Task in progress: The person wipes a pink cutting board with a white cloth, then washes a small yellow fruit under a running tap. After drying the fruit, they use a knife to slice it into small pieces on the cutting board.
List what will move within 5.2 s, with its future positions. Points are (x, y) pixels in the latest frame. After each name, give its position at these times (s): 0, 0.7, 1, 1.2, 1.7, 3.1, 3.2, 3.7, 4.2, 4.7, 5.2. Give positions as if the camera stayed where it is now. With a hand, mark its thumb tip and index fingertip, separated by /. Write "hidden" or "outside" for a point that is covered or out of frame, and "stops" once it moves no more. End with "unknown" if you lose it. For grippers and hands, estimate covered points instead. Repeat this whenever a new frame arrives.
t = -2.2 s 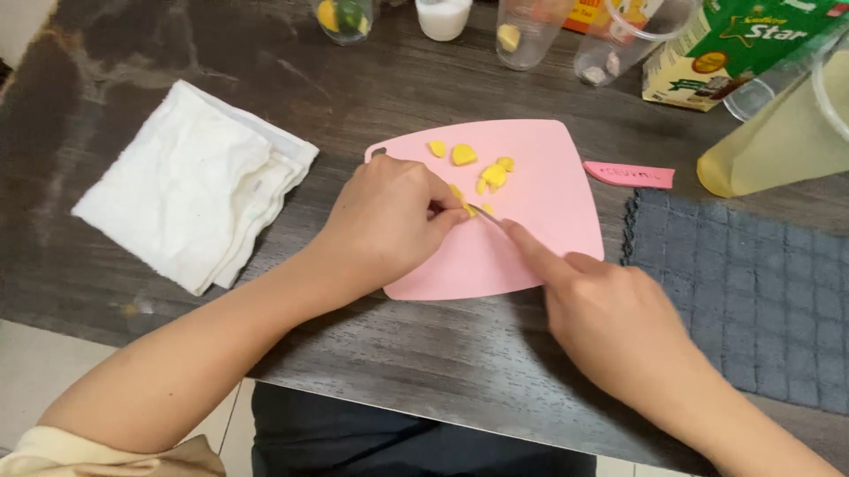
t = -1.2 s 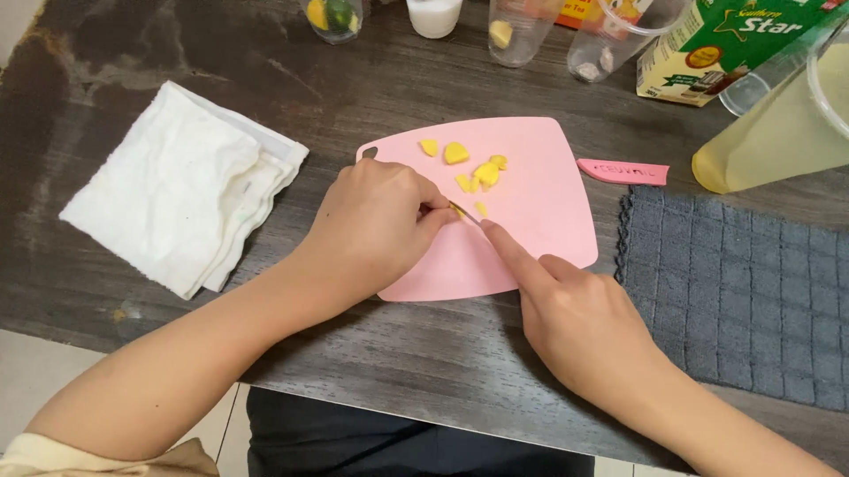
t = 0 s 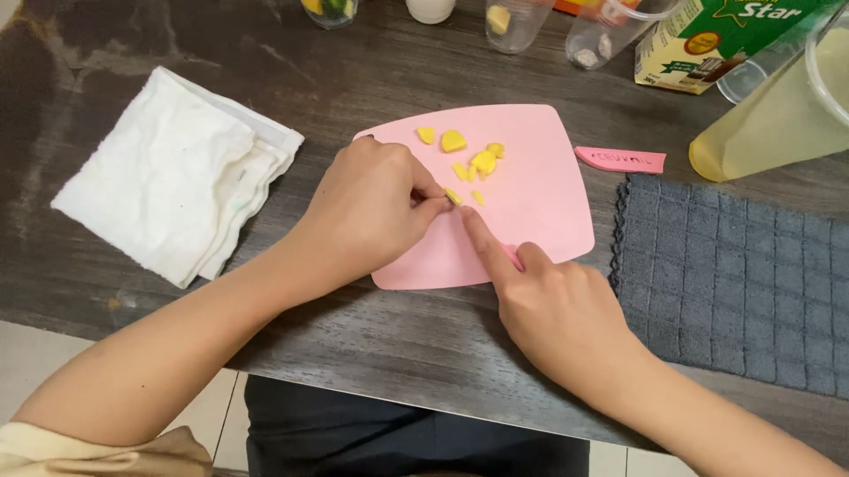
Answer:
small knife with pink handle: (460, 209) (457, 208) (459, 213) (459, 205) (465, 213) (469, 215) (467, 214) (468, 216) (468, 217) (472, 221) (475, 221)
left hand: (437, 199)/(404, 229) (433, 194)/(433, 221) (439, 199)/(445, 207) (444, 195)/(448, 204) (440, 199)/(446, 207) (456, 216)/(447, 207) (452, 206)/(438, 197) (449, 203)/(464, 200) stops
right hand: (529, 283)/(472, 215) (519, 287)/(467, 217) (522, 306)/(474, 228) (529, 289)/(471, 214) (529, 304)/(477, 222) (538, 297)/(485, 225) (533, 291)/(479, 227) (537, 296)/(482, 229) (539, 301)/(482, 223) (543, 308)/(491, 232) (549, 305)/(491, 232)

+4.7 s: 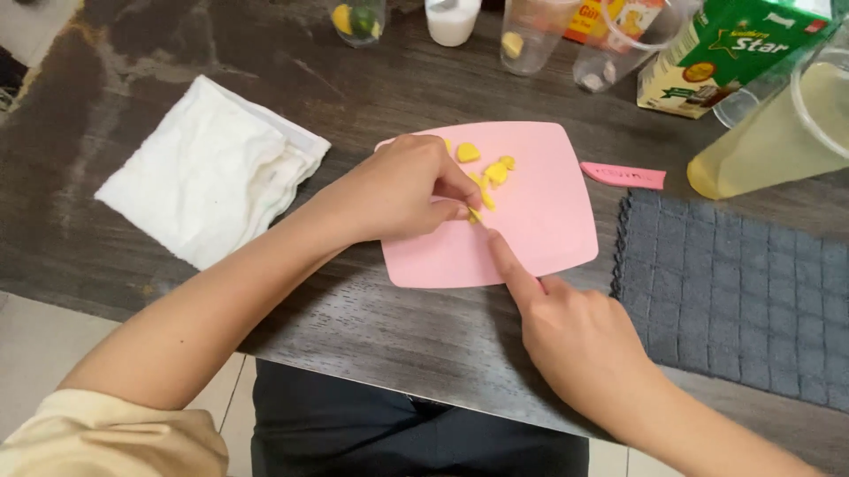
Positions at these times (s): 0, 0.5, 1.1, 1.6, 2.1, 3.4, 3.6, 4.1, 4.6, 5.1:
small knife with pink handle: (483, 228) (485, 228) (482, 208) (490, 216) (482, 217) (496, 218) (500, 216) (493, 213) (490, 215) (485, 217)
left hand: (466, 211)/(477, 211) (467, 211)/(480, 209) (466, 209)/(481, 183) (457, 211)/(468, 209) (461, 215)/(476, 212) (482, 223)/(471, 218) (475, 216)/(467, 212) (433, 215)/(454, 207) (439, 222)/(460, 210) (442, 219)/(461, 209)
right hand: (548, 312)/(500, 239) (554, 310)/(501, 239) (535, 266)/(491, 203) (543, 274)/(506, 220) (561, 269)/(502, 217) (565, 262)/(510, 217) (564, 259)/(516, 215) (567, 271)/(514, 214) (557, 279)/(506, 219) (555, 285)/(503, 221)

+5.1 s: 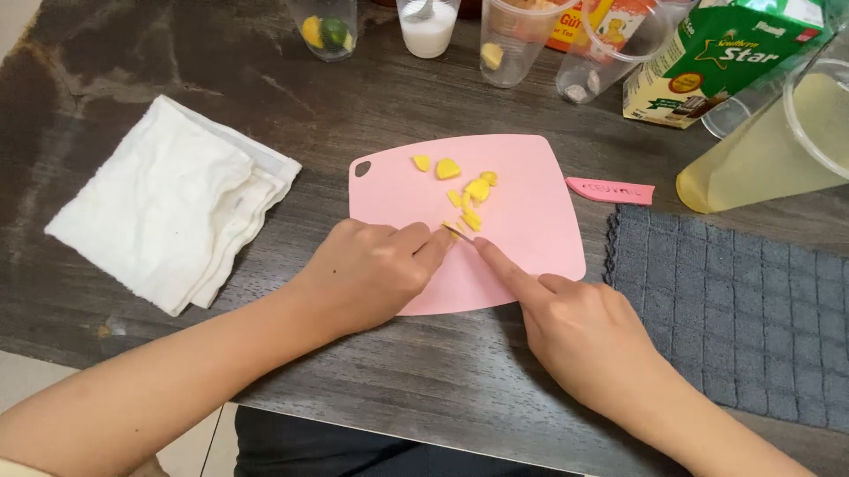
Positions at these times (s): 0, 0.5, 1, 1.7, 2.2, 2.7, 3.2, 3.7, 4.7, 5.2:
small knife with pink handle: (466, 237) (470, 248) (474, 233) (466, 235) (463, 235) (464, 240) (466, 244) (473, 251) (501, 230) (487, 242)
yellow ginger slice: (452, 229) (452, 230) (454, 231) (450, 230) (449, 230) (454, 238) (460, 239) (461, 240) (473, 220) hidden
left hand: (419, 243)/(439, 231) (421, 242)/(434, 231) (440, 236)/(435, 241) (410, 225)/(407, 249) (425, 238)/(421, 242) (435, 232)/(412, 250) (436, 238)/(417, 264) (445, 242)/(419, 262) (441, 231)/(465, 221) (454, 230)/(465, 221)
right hand: (540, 308)/(484, 242) (543, 333)/(489, 258) (540, 302)/(489, 237) (534, 303)/(479, 238) (518, 288)/(468, 231) (532, 316)/(480, 244) (533, 326)/(481, 253) (537, 335)/(488, 258) (561, 290)/(517, 237) (546, 303)/(501, 244)

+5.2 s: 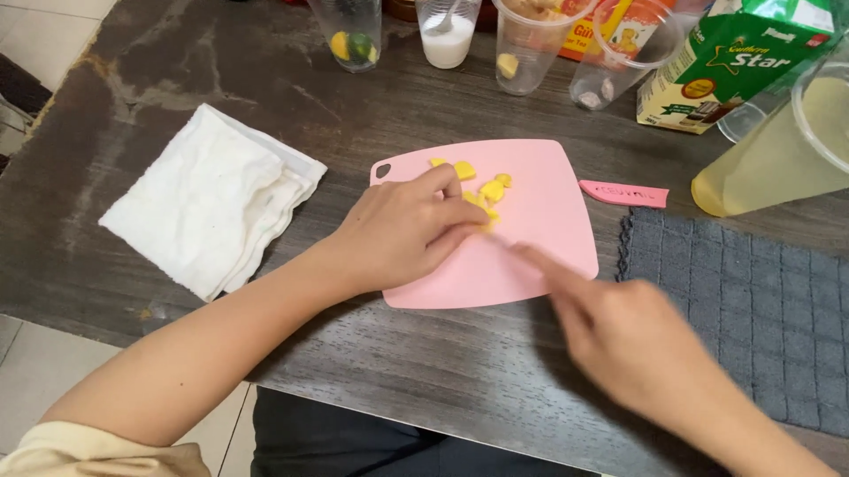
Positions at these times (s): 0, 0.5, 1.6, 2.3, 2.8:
left hand: (469, 230)/(481, 223) (449, 227)/(482, 222) (470, 220)/(474, 212) (464, 228)/(474, 228) (463, 226)/(469, 224)

